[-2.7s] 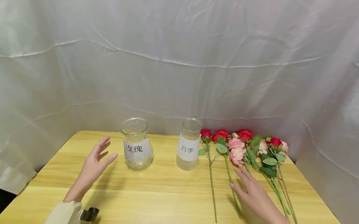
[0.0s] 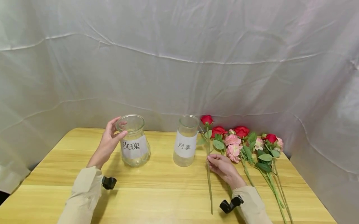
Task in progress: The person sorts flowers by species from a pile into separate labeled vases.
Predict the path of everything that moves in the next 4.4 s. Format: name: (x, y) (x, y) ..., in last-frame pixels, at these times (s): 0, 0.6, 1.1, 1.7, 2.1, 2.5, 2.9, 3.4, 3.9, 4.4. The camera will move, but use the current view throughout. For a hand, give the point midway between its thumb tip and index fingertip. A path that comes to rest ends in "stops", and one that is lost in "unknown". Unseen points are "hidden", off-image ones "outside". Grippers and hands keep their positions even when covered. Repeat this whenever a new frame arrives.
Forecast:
small red rose with thin stem: (208, 154) (216, 143) (222, 144) (224, 146) (222, 140) (224, 124) (216, 115) (201, 104) (190, 98) (174, 95)
right hand: (208, 157) (215, 150) (217, 149) (214, 150) (213, 144) (209, 132) (201, 121) (188, 110) (178, 104) (164, 103)

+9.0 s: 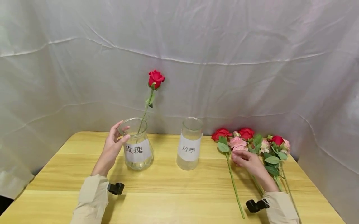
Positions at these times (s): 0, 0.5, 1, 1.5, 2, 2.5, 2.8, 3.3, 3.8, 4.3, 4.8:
large open red rose: (229, 164) (229, 164) (229, 164) (228, 166) (226, 163) (228, 152) (227, 150) (227, 147) (223, 141) (220, 128) (218, 113)
right hand: (234, 154) (232, 160) (231, 163) (230, 167) (227, 165) (228, 155) (227, 154) (223, 152) (219, 146) (214, 133) (208, 120)

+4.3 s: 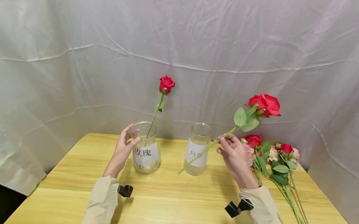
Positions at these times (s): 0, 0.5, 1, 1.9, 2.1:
large open red rose: (231, 132) (230, 118) (220, 110) (201, 98) (196, 100)
right hand: (223, 137) (217, 125) (207, 117) (190, 104) (187, 105)

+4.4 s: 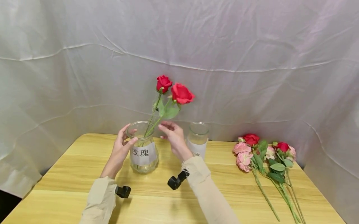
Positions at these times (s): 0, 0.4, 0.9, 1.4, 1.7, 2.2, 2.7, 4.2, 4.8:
right hand: (160, 124) (160, 131) (167, 145) (194, 157) (216, 154) (259, 152) (291, 164) unknown

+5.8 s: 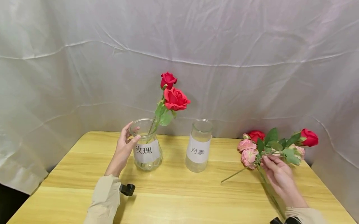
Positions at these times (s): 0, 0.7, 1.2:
red rose with dark leaves: (272, 152) (258, 149) (243, 142)
right hand: (267, 158) (259, 152) (245, 146)

